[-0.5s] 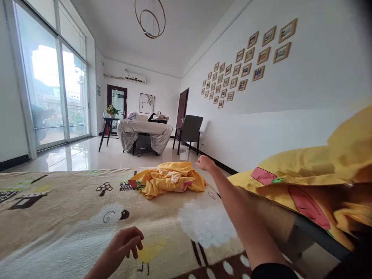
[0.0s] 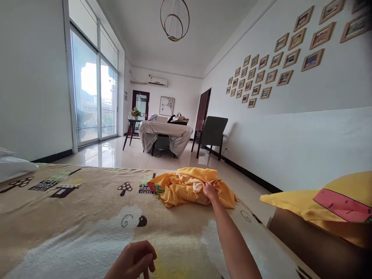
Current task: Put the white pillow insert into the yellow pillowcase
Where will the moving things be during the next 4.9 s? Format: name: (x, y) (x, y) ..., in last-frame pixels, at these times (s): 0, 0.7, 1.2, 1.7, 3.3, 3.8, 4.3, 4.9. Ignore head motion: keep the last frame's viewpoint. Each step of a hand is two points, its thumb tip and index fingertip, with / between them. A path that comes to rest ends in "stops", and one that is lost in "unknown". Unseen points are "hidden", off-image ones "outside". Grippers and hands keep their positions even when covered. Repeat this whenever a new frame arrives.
empty yellow pillowcase with rabbit print: (192, 188) (184, 184) (157, 229) (158, 236) (111, 262) (107, 254) (127, 261) (124, 267)
left hand: (156, 255)/(154, 262) (138, 239)/(133, 205) (99, 243)/(115, 230) (86, 266)/(102, 241) unknown

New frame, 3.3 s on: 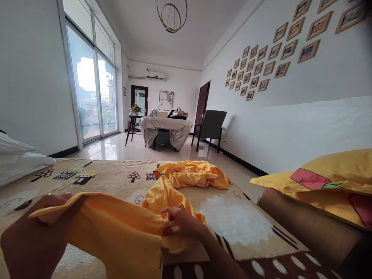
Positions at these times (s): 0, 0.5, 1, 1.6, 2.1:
empty yellow pillowcase with rabbit print: (131, 229) (129, 221) (145, 224) (142, 225) (142, 224)
right hand: (163, 235)/(162, 219) (181, 201)/(186, 197) (189, 193)/(192, 186) (170, 225)/(168, 202) (168, 229)/(165, 212)

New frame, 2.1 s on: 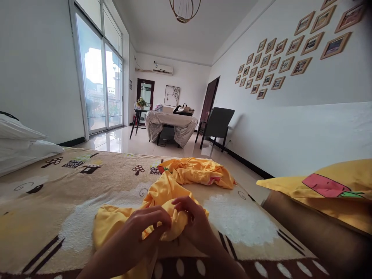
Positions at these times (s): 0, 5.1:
empty yellow pillowcase with rabbit print: (148, 217) (191, 205)
left hand: (166, 226)/(171, 231) (48, 128)/outside
right hand: (173, 224)/(171, 207) outside

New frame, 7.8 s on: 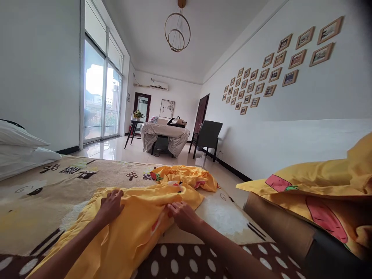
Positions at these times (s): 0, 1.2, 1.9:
left hand: (122, 202)/(125, 197) (140, 247)/(141, 252) (143, 199)/(135, 209)
right hand: (174, 216)/(168, 209) (170, 208)/(168, 210) (184, 195)/(187, 197)

